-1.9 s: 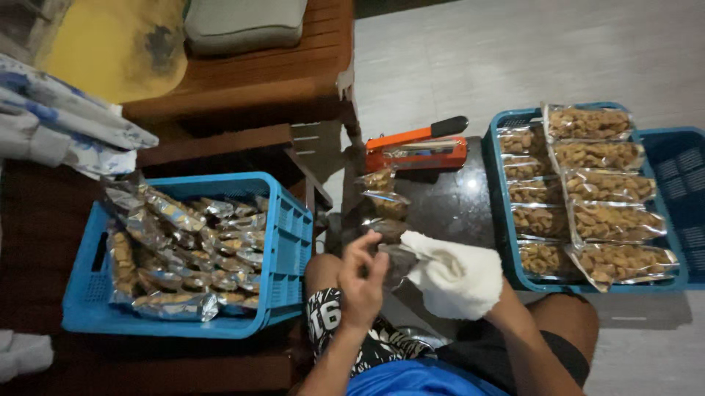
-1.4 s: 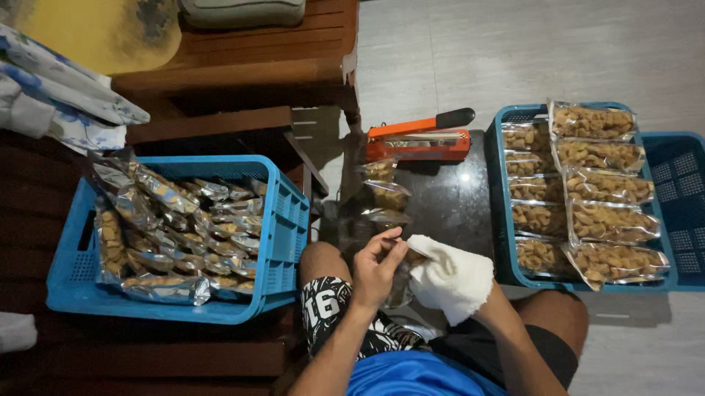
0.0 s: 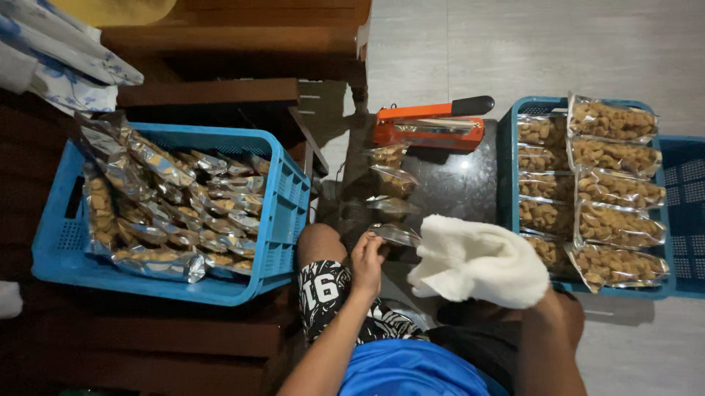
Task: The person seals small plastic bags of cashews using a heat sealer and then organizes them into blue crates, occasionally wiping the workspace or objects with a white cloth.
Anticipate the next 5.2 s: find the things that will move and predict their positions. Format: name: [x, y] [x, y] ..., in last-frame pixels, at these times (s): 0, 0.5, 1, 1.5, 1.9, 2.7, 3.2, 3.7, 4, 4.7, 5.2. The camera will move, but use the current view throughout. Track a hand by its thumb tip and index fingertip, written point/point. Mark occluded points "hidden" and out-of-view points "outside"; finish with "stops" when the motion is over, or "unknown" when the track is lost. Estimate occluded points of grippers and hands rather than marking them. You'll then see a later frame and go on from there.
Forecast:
white cloth: [479, 262] [384, 242] [289, 214] [255, 210] [225, 200] [248, 216] [320, 236] [337, 227] [331, 227] [353, 235] [347, 246]
clear bag of cashews: [394, 236] [391, 228] [388, 219] stops
clear bag of cashews: [157, 263] [157, 263] [157, 263] [181, 227] [182, 195] [150, 197] [213, 206] [266, 241] [280, 251] [302, 238] [274, 236]
left hand: [376, 239]/[381, 238] [288, 216]/[284, 211] [167, 206]/[126, 209] [147, 214]/[144, 214] [174, 201]/[166, 204] [169, 188]/[173, 183] [199, 205]/[206, 180] [284, 268]/[270, 226] [310, 273]/[298, 228] [305, 226]/[307, 218] [278, 238]/[272, 215]
right hand: [463, 272]/[447, 232] [372, 247]/[360, 200] [281, 236]/[265, 194] [232, 225]/[215, 189] [198, 224]/[187, 178] [209, 232]/[208, 181] [282, 255]/[281, 219] [302, 224]/[302, 197] [300, 236]/[294, 215] [336, 236]/[329, 222] [312, 244]/[292, 218]

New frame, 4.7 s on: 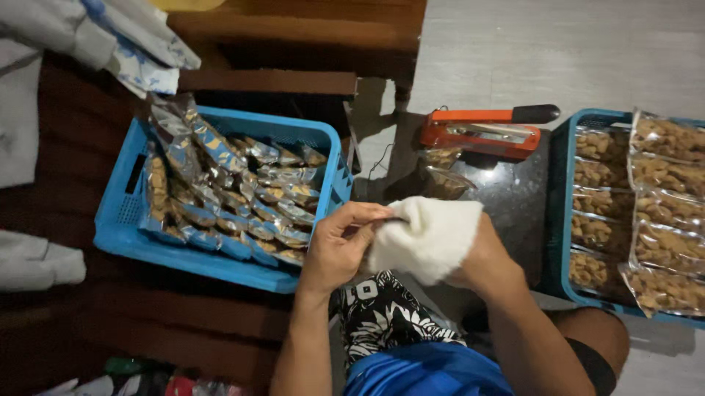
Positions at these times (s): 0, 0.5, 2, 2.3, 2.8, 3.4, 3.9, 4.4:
white cloth: [427, 236] [424, 247] [469, 265] [478, 270] [493, 262] [552, 249] [243, 186] [243, 206]
clear bag of cashews: [374, 236] [353, 233] [451, 261] [463, 266] [458, 275] [415, 260] [432, 237] [440, 223]
left hand: [379, 224]/[382, 217] [353, 234]/[348, 212] [437, 258]/[430, 260] [443, 265]/[439, 262] [445, 275]/[418, 234] [409, 272]/[404, 239] [418, 236]/[415, 226] [404, 247]/[389, 218]
right hand: [410, 237]/[402, 223] [390, 243]/[370, 216] [450, 271]/[448, 259] [461, 276]/[458, 265] [483, 266]/[480, 254] [497, 250]/[486, 225] [244, 203]/[248, 185] [357, 196]/[343, 173]

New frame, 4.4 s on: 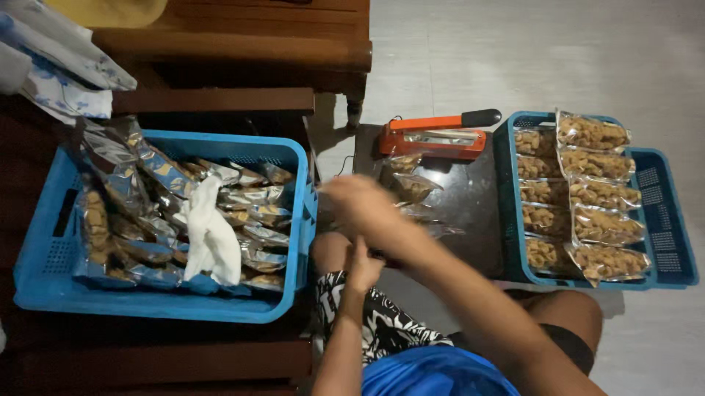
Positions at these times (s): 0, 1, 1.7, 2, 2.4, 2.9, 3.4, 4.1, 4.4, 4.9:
clear bag of cashews: [401, 164] [462, 148] [464, 174] [444, 165] [438, 164] [436, 166] [437, 166] [436, 167] [437, 166] [441, 164]
left hand: [384, 254]/[367, 226] [414, 146]/[410, 129] [473, 165]/[463, 176] [453, 153]/[443, 166] [445, 153]/[439, 162] [443, 158]/[438, 165] [444, 159]/[438, 167] [442, 159]/[437, 165] [443, 158]/[438, 166] [448, 155]/[442, 164]
right hand: [339, 211]/[323, 189] [480, 149]/[471, 146] [508, 132]/[504, 99] [502, 137]/[488, 106] [494, 143]/[485, 113] [492, 150]/[483, 120] [484, 152]/[478, 127] [484, 154]/[477, 129] [485, 155]/[477, 128] [484, 151]/[480, 124]

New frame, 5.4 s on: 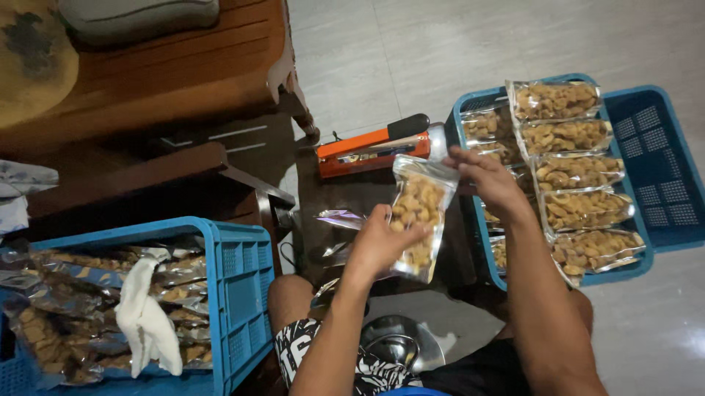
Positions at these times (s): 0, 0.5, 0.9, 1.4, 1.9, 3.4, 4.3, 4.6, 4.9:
clear bag of cashews: [419, 216] [424, 249] [421, 246] [502, 168] [506, 122] [517, 130] stops
clear bag of cashews: [339, 221] [339, 221] [339, 221] [339, 221] [339, 221] [409, 196] [376, 186] stops
left hand: [427, 228]/[401, 217] [425, 269]/[408, 249] [417, 263]/[404, 246] [470, 156]/[449, 148] [498, 168]/[498, 172] [413, 198]/[411, 203] [377, 184]/[374, 192] stops
right hand: [466, 168]/[459, 147] [423, 192]/[419, 191] [438, 187]/[430, 186] [552, 132]/[547, 140] [554, 98]/[554, 105] [433, 137]/[432, 114] [436, 162]/[419, 131] stops

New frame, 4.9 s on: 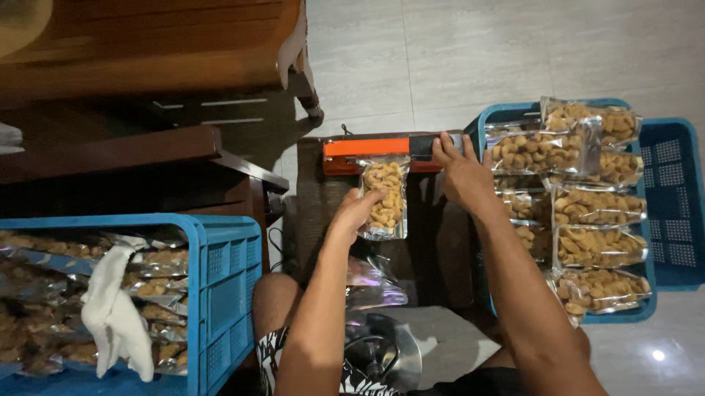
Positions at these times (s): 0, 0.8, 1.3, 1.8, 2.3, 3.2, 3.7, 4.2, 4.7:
clear bag of cashews: [383, 198] [384, 196] [395, 208] [444, 274] [468, 284] [540, 183] [546, 180] stops
clear bag of cashews: [368, 273] [368, 273] [368, 273] [368, 273] [368, 273] [368, 273] [368, 273] [358, 234] [397, 205]
left hand: [383, 192]/[375, 192] [384, 187]/[377, 193] [396, 204]/[394, 209] [451, 299]/[434, 276] [480, 307]/[465, 281] [500, 227]/[486, 209] [369, 197]/[367, 195] [329, 236]/[310, 204] [392, 225]/[382, 212]
right hand: [448, 175]/[438, 138] [451, 173]/[436, 139] [471, 177]/[446, 134] [468, 220]/[459, 214] [511, 263]/[495, 238] [601, 175]/[599, 166] [396, 279]/[390, 240] [385, 227]/[363, 214] [440, 157]/[444, 137]

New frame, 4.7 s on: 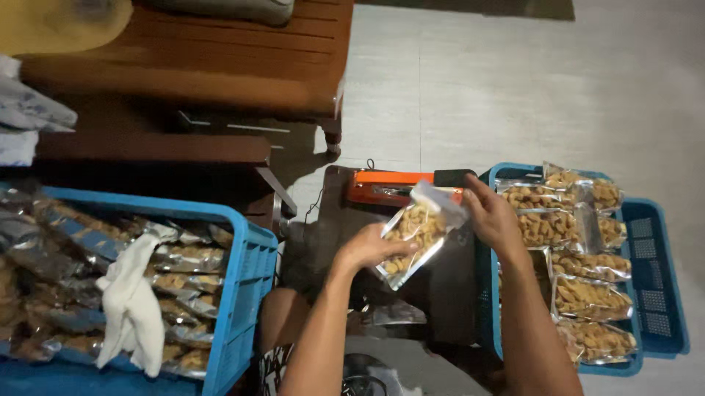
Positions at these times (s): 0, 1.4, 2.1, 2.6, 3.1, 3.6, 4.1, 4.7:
clear bag of cashews: [416, 234] [404, 229] [404, 227] [409, 231] [448, 284] [525, 281] [549, 261] [549, 245]
left hand: [412, 251]/[400, 241] [406, 217]/[402, 228] [407, 218]/[401, 229] [409, 226]/[398, 233] [456, 291]/[439, 281] [507, 305]/[498, 255] [529, 271]/[529, 236] [514, 207]/[499, 211]
right hand: [462, 194]/[464, 179] [461, 213]/[457, 183] [462, 215]/[456, 184] [469, 214]/[463, 177] [481, 250]/[483, 225] [567, 278]/[556, 279] [590, 265]/[587, 262] [538, 250]/[541, 234]

